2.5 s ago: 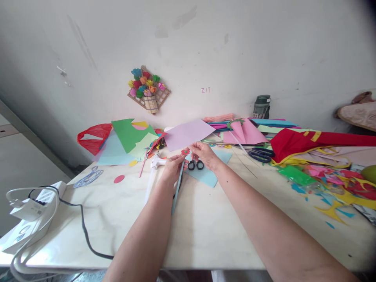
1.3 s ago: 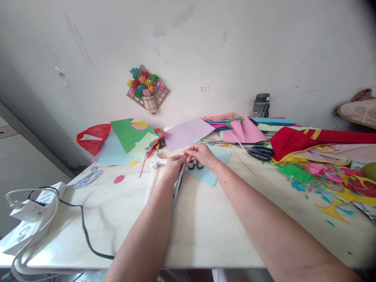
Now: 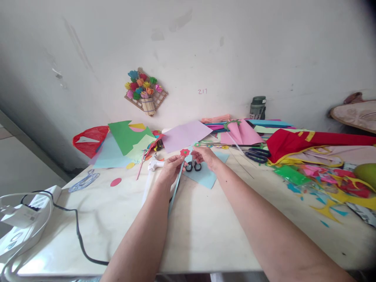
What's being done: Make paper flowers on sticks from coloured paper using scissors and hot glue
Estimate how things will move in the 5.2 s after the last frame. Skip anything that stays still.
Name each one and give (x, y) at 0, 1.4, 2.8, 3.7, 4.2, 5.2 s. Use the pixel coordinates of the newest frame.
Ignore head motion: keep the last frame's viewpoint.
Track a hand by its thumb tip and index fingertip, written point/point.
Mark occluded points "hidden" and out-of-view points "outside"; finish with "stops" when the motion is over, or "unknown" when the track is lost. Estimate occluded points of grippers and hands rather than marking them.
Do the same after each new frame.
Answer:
red paper flower on light blue stem: (179, 177) (188, 165) (189, 170) (190, 170) (187, 172) (186, 172)
right hand: (193, 148)/(192, 154) (190, 151)/(190, 155) (189, 157)/(188, 159) (193, 151)/(192, 153) (189, 154)/(188, 157) (200, 147)/(197, 149)

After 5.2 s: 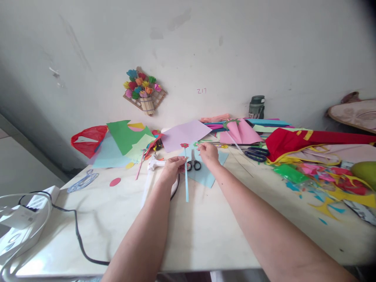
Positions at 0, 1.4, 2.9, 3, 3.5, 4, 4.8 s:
red paper flower on light blue stem: (186, 172) (216, 134) (220, 135) stops
left hand: (187, 158)/(187, 161) (186, 154)/(185, 159) (196, 159)/(193, 165) (196, 157)/(193, 164) (177, 148)/(181, 156) (183, 154)/(182, 161) (181, 151)/(181, 157)
right hand: (200, 146)/(197, 148) (217, 138)/(216, 142) (217, 125)/(217, 127) (216, 125)/(215, 128) (178, 154)/(177, 158) (184, 158)/(182, 163) (197, 146)/(199, 154)

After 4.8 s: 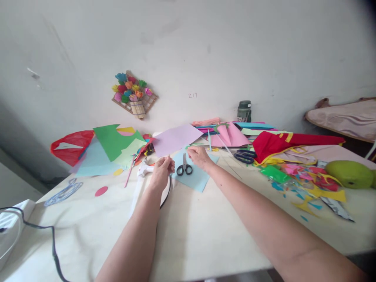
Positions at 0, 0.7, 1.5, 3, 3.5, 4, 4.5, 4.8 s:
small black-handled scissors: (184, 165) (184, 165) (184, 165) (186, 166) (208, 154) (212, 155) (220, 154) (225, 153)
light blue paper sheet: (194, 172) (194, 172) (194, 172) (194, 172) (194, 166) stops
left hand: (171, 157)/(172, 163) (197, 180)/(194, 189) (173, 167)/(172, 162) (175, 167)/(170, 163) (175, 167)/(168, 160) (175, 166)/(171, 153) (174, 167)/(176, 161) (172, 166)/(173, 161)
right hand: (188, 150)/(190, 158) (202, 142)/(201, 148) (187, 160)/(188, 159) (189, 170)/(186, 165) (210, 156)/(207, 152) (214, 157)/(212, 153) (223, 153)/(222, 151) (204, 154)/(204, 152)

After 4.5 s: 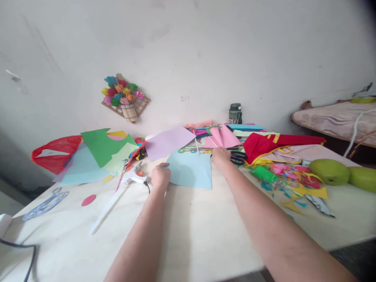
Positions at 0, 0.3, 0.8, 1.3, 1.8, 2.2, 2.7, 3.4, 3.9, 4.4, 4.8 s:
light blue paper sheet: (189, 169) (188, 169) (184, 165) (181, 164) (180, 164) (180, 164) (183, 163) (183, 163) (181, 166) stops
left hand: (167, 171)/(168, 164) (165, 170)/(166, 164) (164, 169)/(164, 165) (175, 175)/(176, 175) (173, 177)/(176, 176) (173, 176)/(175, 177) (182, 176)/(180, 176) (187, 177)/(185, 177) (187, 178)/(186, 178) (189, 179)/(188, 179) (191, 179)/(189, 179)
right hand: (215, 156)/(215, 153) (196, 157)/(196, 155) (186, 179)/(181, 177) (185, 178)/(185, 175) (191, 176)/(187, 176) (188, 178)/(188, 175) (190, 183)/(195, 177) (197, 181)/(198, 179) (198, 180)/(199, 177) (201, 181)/(202, 179) (200, 182)/(203, 180)

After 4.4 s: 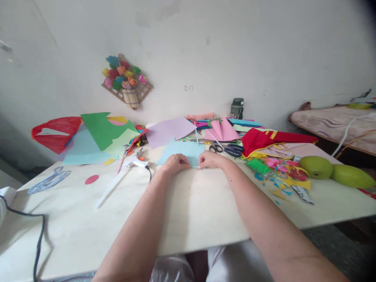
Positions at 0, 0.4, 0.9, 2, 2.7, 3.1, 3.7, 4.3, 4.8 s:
light blue paper sheet: (184, 153) (183, 152) (184, 153) (184, 151) (184, 152) (182, 153) (179, 146) (176, 149) (176, 149)
left hand: (189, 167)/(187, 166) (190, 166)/(188, 166) (191, 167)/(188, 166) (194, 167)/(189, 153) (193, 166)/(189, 154) (192, 169)/(187, 156) (188, 161)/(181, 151) (188, 158)/(180, 151) (184, 158)/(179, 152)
right hand: (199, 169)/(201, 167) (198, 170)/(201, 168) (199, 169)/(204, 170) (201, 172)/(212, 168) (203, 156)/(209, 160) (196, 158)/(200, 156) (192, 148)/(194, 144) (191, 152)/(193, 152) (195, 159)/(193, 159)

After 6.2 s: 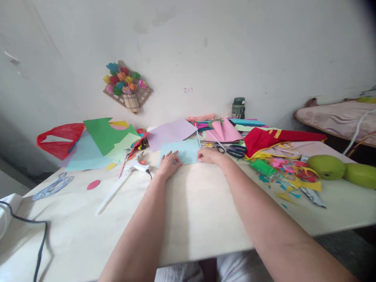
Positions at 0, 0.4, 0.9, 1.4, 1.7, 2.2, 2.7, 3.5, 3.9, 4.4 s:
left hand: (182, 163)/(180, 164) (182, 163)/(179, 165) (182, 162)/(178, 165) (182, 162)/(178, 166) (182, 161)/(178, 166) (186, 162)/(179, 165) (182, 162)/(174, 163) stops
right hand: (200, 160)/(198, 160) (186, 158)/(188, 156) (186, 158)/(188, 152) (186, 160)/(187, 152) (188, 160)/(188, 152) unknown

